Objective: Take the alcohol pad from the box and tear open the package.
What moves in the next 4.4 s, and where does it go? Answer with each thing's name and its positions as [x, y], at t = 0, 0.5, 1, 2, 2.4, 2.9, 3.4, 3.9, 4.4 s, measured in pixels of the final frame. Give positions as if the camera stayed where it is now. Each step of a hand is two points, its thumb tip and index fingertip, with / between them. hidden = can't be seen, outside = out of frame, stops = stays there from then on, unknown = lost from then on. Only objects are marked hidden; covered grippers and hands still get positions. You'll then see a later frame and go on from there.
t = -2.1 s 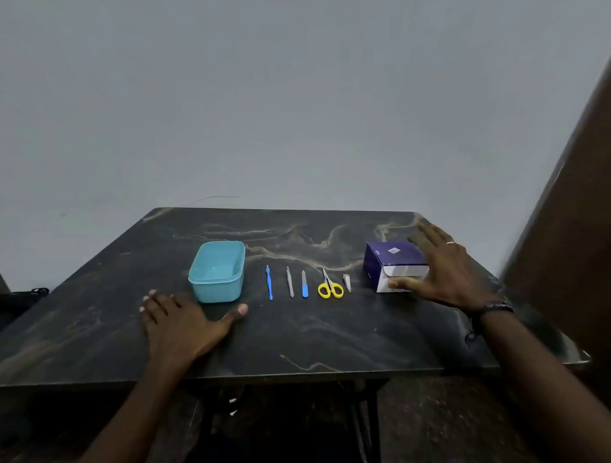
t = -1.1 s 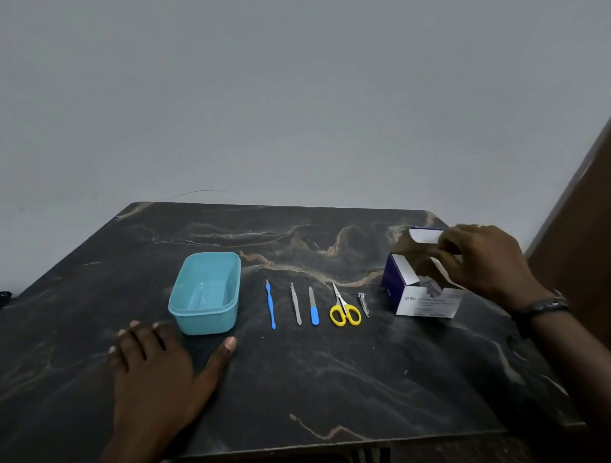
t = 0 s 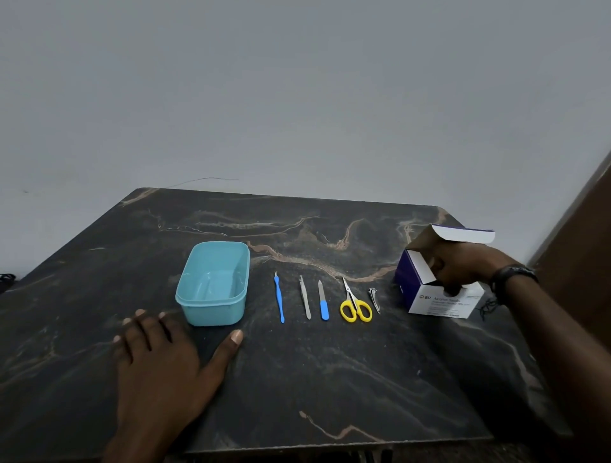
white printed alcohol pad packet: hidden hidden [461, 273] [315, 243] [318, 246] [331, 235] [324, 241] stops
left hand: [234, 334]/[167, 319] [233, 334]/[166, 317] [232, 334]/[165, 317] [229, 330]/[142, 304] [290, 267]/[253, 226] [324, 237]/[320, 220] [318, 242]/[322, 237] [317, 243]/[321, 237] [315, 243]/[316, 234]
right hand: [449, 285]/[444, 282] [442, 271]/[437, 269] [475, 262]/[478, 276] [326, 242]/[319, 228] [327, 247]/[330, 229] [340, 235]/[342, 229] [340, 237]/[332, 234] [338, 244]/[336, 241] [337, 242]/[328, 243]

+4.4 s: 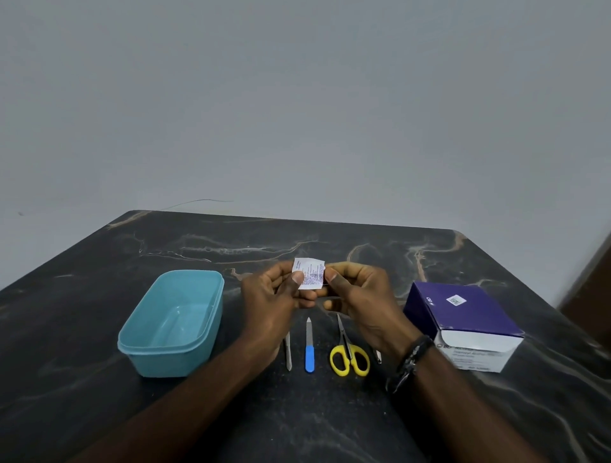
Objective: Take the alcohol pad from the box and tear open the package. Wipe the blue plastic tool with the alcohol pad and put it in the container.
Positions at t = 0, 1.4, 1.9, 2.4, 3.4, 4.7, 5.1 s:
white printed alcohol pad packet: [308, 273] [310, 272] [313, 272] [352, 283] hidden hidden hidden
blue plastic cuticle tool: [250, 353] [250, 353] [250, 353] [250, 353] [250, 353] [308, 301] [307, 299]
left hand: [300, 273]/[302, 263] [302, 271]/[304, 264] [305, 271]/[307, 263] [296, 288]/[299, 255] [263, 308]/[264, 301] [316, 276]/[316, 275] [313, 272]/[314, 275]
right hand: [327, 272]/[317, 273] [325, 267]/[336, 253] [321, 266]/[318, 282] [360, 287]/[365, 292] [350, 268]/[347, 269] [320, 263]/[315, 266] [327, 271]/[311, 264]

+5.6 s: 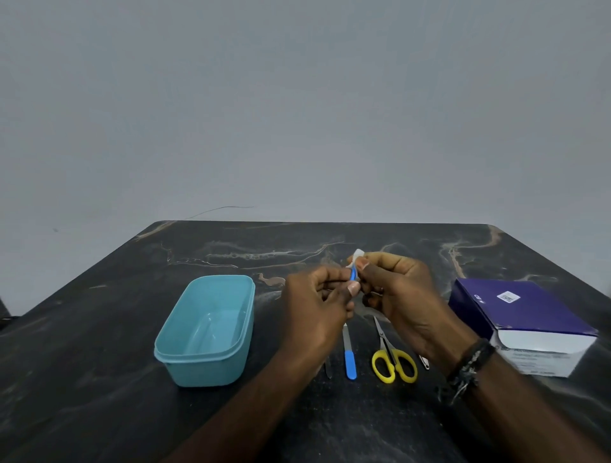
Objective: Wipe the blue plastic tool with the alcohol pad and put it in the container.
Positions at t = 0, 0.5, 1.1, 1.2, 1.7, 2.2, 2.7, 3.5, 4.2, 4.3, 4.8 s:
small white alcohol pad: [358, 256] [359, 256] [369, 247] [365, 250] [355, 263] [363, 260] [360, 265] [335, 278] [328, 292] [328, 296] [329, 291]
blue plastic cuticle tool: [352, 288] [351, 293] [342, 282] [341, 284] [337, 275] [343, 279] [331, 255] [321, 262] [330, 268] stops
left hand: [355, 281]/[357, 274] [353, 286]/[356, 283] [343, 276]/[351, 267] [343, 275]/[348, 267] [336, 268]/[338, 263] [343, 274]/[348, 273] [334, 259]/[322, 251] [318, 251]/[325, 251] [329, 254]/[335, 257] [329, 253]/[335, 257] [333, 259]/[336, 264]
right hand: [356, 262]/[346, 267] [361, 258]/[352, 267] [369, 249]/[362, 250] [364, 251]/[360, 252] [356, 263]/[349, 265] [362, 261]/[354, 266] [359, 262]/[350, 272] [336, 278]/[326, 286] [324, 300]/[320, 310] [322, 302]/[319, 314] [323, 291]/[321, 307]

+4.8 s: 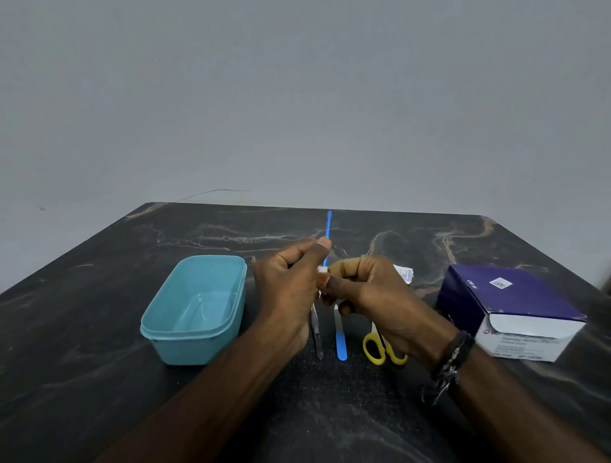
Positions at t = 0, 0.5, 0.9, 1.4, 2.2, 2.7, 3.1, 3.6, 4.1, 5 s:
small white alcohol pad: [323, 272] [362, 238] [356, 242] [350, 249] [379, 234] [384, 233] [372, 237] [386, 231] [336, 259] [332, 283]
blue plastic cuticle tool: [326, 253] [366, 228] [359, 237] [353, 246] [371, 255] [376, 256] [364, 253] [344, 239] [330, 269] [331, 268]
left hand: [328, 240]/[331, 245] [347, 253]/[340, 246] [353, 265]/[352, 267] [352, 268]/[351, 270] [366, 276]/[367, 285] [369, 280]/[370, 288] [359, 269]/[363, 276] [322, 238]/[325, 248] [327, 235]/[330, 243] [329, 234]/[330, 244]
right hand: [316, 273]/[313, 288] [357, 239]/[347, 241] [354, 237]/[344, 249] [347, 248]/[342, 264] [373, 232]/[366, 244] [380, 230]/[371, 239] [367, 235]/[359, 245] [377, 234]/[371, 237] [331, 269]/[323, 276] [326, 290]/[329, 299]

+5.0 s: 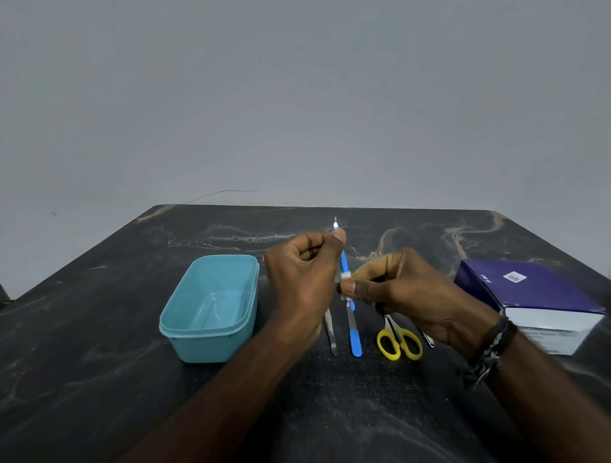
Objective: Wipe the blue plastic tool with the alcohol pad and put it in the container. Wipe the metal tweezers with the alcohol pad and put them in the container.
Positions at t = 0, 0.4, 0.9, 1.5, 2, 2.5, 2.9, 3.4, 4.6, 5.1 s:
small white alcohol pad: [346, 280] [343, 290] [345, 267] [345, 282] [358, 252] [353, 257] [353, 258] [364, 250] [372, 244] [369, 243]
blue plastic cuticle tool: [345, 264] [341, 265] [344, 264] [330, 232] [232, 273] [233, 311] stops
metal tweezers: [330, 330] [330, 330] [330, 330] [330, 330] [330, 330] [330, 330] [330, 330] [330, 330] [360, 249] [353, 247]
left hand: [341, 231]/[342, 241] [338, 229]/[340, 240] [337, 228]/[340, 240] [321, 190]/[328, 203] [237, 238]/[219, 249] [222, 290]/[217, 276] [230, 269]/[223, 261] [338, 301]/[322, 298] [356, 244]/[357, 234] [357, 248]/[357, 243]
right hand: [340, 286]/[343, 296] [341, 300]/[342, 309] [341, 279]/[337, 289] [337, 288]/[342, 300] [354, 251]/[354, 269] [348, 258]/[348, 272] [354, 251]/[347, 267] [366, 245]/[359, 250] [378, 242]/[370, 238] [377, 240]/[367, 239]

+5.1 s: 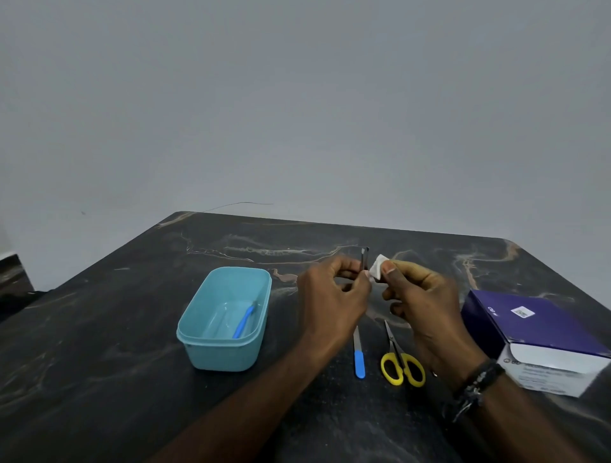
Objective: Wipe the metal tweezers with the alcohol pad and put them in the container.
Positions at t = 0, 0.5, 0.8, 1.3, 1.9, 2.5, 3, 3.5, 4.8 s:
small white alcohol pad: [378, 267] [381, 267] [377, 269] [383, 268] [378, 273] [380, 272] [378, 273] [378, 274] [395, 267]
metal tweezers: [363, 272] [374, 279] [372, 284] [382, 271] [380, 274] [382, 272] [380, 274] [379, 276] [372, 268]
left hand: [366, 271]/[367, 267] [376, 276]/[373, 269] [374, 280]/[375, 274] [373, 289]/[378, 291] [369, 288]/[375, 292] [370, 284]/[375, 290] [370, 284]/[376, 291] [370, 285]/[375, 291] [362, 267]/[361, 266]
right hand: [386, 265]/[376, 263] [384, 265]/[377, 264] [379, 271]/[371, 274] [384, 264]/[377, 275] [380, 273]/[374, 285] [381, 271]/[375, 282] [380, 272]/[374, 282] [381, 274]/[373, 284] [394, 267]/[389, 274]

